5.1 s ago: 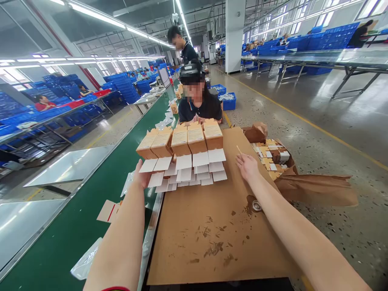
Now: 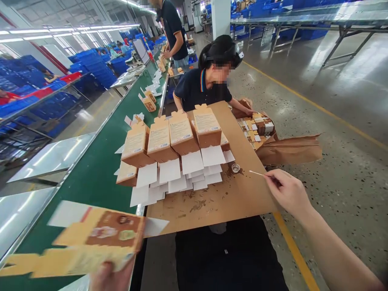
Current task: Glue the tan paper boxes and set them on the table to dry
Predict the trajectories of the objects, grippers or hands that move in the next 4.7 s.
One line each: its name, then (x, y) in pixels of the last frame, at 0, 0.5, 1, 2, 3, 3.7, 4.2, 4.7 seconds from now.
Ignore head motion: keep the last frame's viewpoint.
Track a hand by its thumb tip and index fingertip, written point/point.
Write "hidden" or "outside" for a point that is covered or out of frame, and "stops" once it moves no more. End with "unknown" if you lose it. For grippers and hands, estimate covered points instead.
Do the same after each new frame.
cotton swab: (258, 173) (242, 168) (226, 194) (223, 211) (233, 198) (251, 192) (242, 170) (242, 175)
tan paper box: (100, 241) (154, 229) (160, 224) (175, 223) hidden (117, 209) stops
tan paper box: (127, 172) (127, 172) (127, 172) (127, 172) (127, 172) (128, 173) (97, 224) (159, 220)
left hand: (109, 249)/(91, 220) (167, 224)/(156, 214) (174, 219)/(164, 214) (193, 218)/(173, 219) unknown
right hand: (265, 175)/(265, 182) (246, 168)/(247, 176) (234, 195)/(233, 201) (230, 211)/(231, 222) (238, 200)/(240, 206) (257, 197)/(258, 202) (248, 171)/(249, 178) (244, 180)/(245, 186)

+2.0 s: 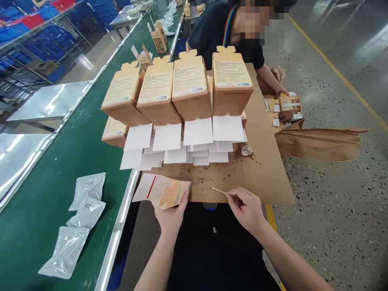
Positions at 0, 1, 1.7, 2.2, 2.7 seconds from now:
cotton swab: (220, 191) (234, 181) (257, 180) (252, 154) (251, 160)
tan paper box: (169, 192) hidden (96, 170) stops
tan paper box: (115, 131) (115, 131) (118, 131) (77, 181) (153, 186)
right hand: (228, 192)/(226, 202) (240, 184)/(240, 190) (263, 186)/(261, 191) (258, 156)/(257, 164) (252, 165)/(250, 171)

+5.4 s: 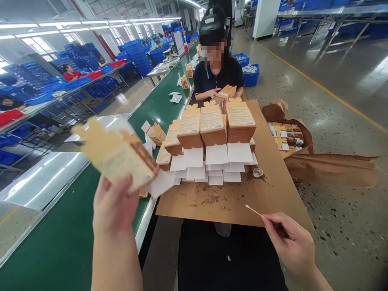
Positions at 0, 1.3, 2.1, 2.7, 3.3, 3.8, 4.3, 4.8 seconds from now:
cotton swab: (254, 211) (229, 208) (238, 201) (272, 173) (263, 180) (202, 212) (222, 211) (231, 212)
tan paper box: hidden (191, 204) (158, 134) stops
tan paper box: (164, 155) (164, 155) (164, 155) (150, 155) (168, 199) (173, 197) (183, 207) (145, 206)
right hand: (263, 219)/(262, 227) (237, 212)/(237, 224) (244, 204)/(244, 212) (278, 177)/(279, 186) (263, 185)/(263, 193) (206, 213)/(207, 225) (232, 215)/(229, 226) (239, 217)/(238, 226)

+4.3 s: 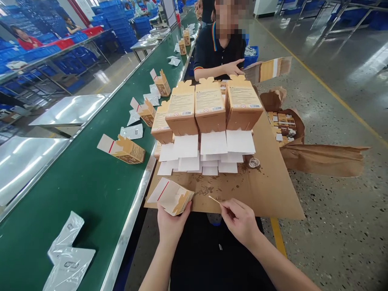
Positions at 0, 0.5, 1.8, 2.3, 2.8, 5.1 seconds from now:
cotton swab: (215, 200) (225, 202) (271, 171) (257, 165) (210, 197) (248, 191)
tan paper box: (175, 198) (129, 200) hidden (149, 89) stops
tan paper box: (161, 123) (161, 123) hidden (166, 190) (164, 191) (125, 144)
left hand: (188, 201)/(169, 195) (155, 195)/(131, 197) unknown
right hand: (225, 204)/(222, 215) (233, 207)/(231, 215) (279, 177)/(273, 184) (260, 168)/(265, 176) (221, 199)/(218, 208) (255, 197)/(253, 203)

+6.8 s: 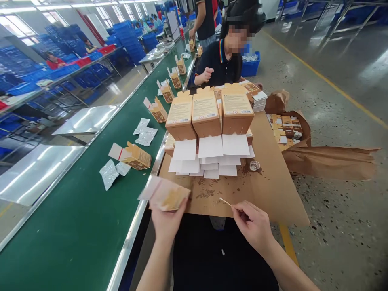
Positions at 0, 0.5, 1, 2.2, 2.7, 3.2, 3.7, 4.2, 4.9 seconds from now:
cotton swab: (226, 202) (238, 194) (262, 172) (202, 202) (222, 201) (228, 199) (234, 198) (239, 197) (200, 204)
tan paper box: (168, 196) (101, 200) (132, 103) stops
tan paper box: (170, 145) (170, 145) (170, 143) (168, 184) (182, 196) (157, 172) (124, 142) stops
tan paper box: hidden hidden hidden (176, 149) (176, 149) (176, 149) (176, 149) (175, 145) (166, 184)
left hand: (183, 196)/(165, 191) (129, 202)/(95, 211) (171, 139)/(172, 146) (184, 193)/(171, 186) (195, 203)/(179, 196) unknown
right hand: (235, 206)/(233, 217) (246, 199)/(246, 207) (269, 179)/(267, 185) (209, 204)/(208, 216) (231, 205)/(228, 216) (236, 204)/(234, 213) (240, 202)/(240, 210) (246, 202)/(245, 210) (207, 207)/(207, 219)

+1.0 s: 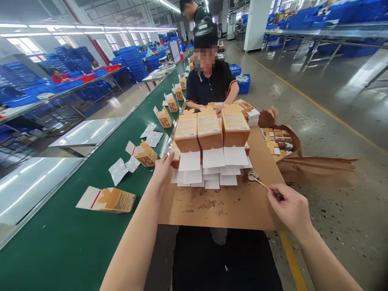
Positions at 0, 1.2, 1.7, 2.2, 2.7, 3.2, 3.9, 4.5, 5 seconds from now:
cotton swab: (260, 183) (203, 215) (224, 213) (229, 211) (235, 209) (240, 208) (201, 217) (226, 210) (236, 211)
tan paper box: (175, 155) (173, 194) (186, 206) (164, 182) (138, 154) stops
tan paper box: hidden (180, 160) (180, 160) (180, 160) (180, 160) (178, 157) (172, 194) (186, 203) (121, 219)
left hand: (174, 151)/(173, 158) (185, 205)/(172, 198) (196, 216)/(180, 209) unknown
right hand: (267, 189)/(266, 195) (210, 217)/(209, 230) (232, 217)/(230, 229) (237, 215)/(236, 224) (242, 212)/(242, 222) (247, 213)/(246, 221) (209, 220)/(209, 233) (235, 215)/(233, 226) (244, 216)/(245, 226)

